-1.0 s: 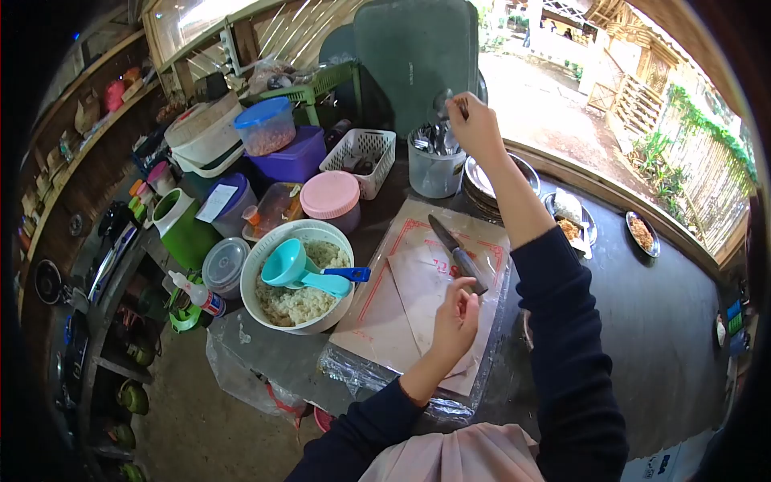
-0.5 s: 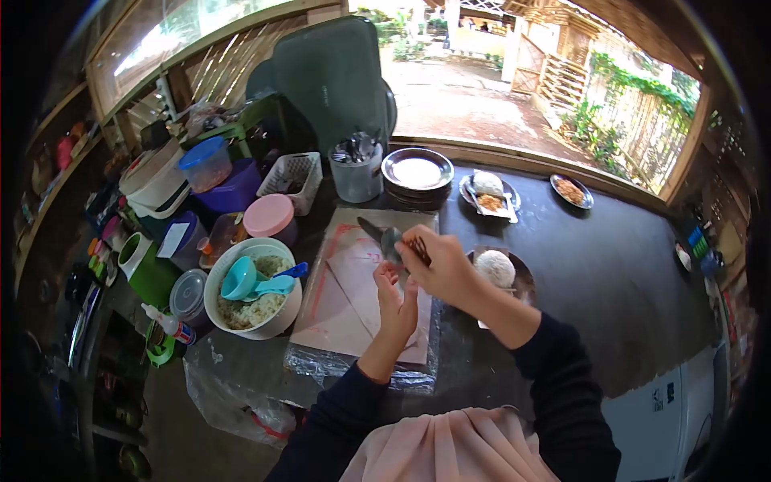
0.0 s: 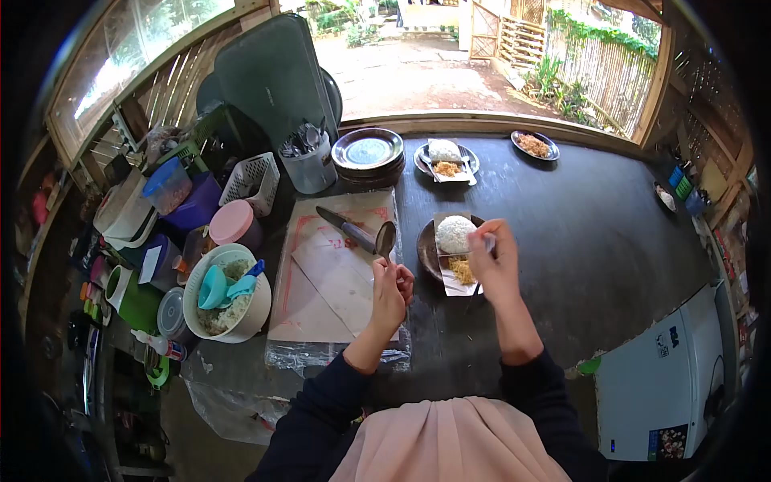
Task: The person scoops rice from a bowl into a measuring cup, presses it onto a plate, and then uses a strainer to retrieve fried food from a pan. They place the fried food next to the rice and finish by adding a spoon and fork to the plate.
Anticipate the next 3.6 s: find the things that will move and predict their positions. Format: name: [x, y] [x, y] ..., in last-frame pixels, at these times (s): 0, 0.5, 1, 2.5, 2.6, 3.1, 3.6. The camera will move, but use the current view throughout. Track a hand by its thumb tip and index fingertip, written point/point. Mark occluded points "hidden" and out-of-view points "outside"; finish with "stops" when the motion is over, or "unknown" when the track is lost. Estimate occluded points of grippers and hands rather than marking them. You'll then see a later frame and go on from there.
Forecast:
metal spoon: [388, 263] [417, 273] [427, 258] [443, 254] stops
metal fork: [487, 253] [513, 270] hidden [505, 271] [505, 266] [483, 232] [496, 234]
left hand: [391, 261]/[399, 265] [413, 268]/[417, 275] [429, 251]/[425, 255] [510, 252]/[503, 255] [508, 248]/[501, 251] [471, 211]/[470, 217] [421, 256]/[417, 256]
right hand: [467, 237]/[473, 239] [515, 239]/[514, 230] [517, 235]/[522, 238] [512, 228]/[509, 227] [512, 228]/[509, 228] [490, 245]/[483, 243] [508, 244]/[504, 235]

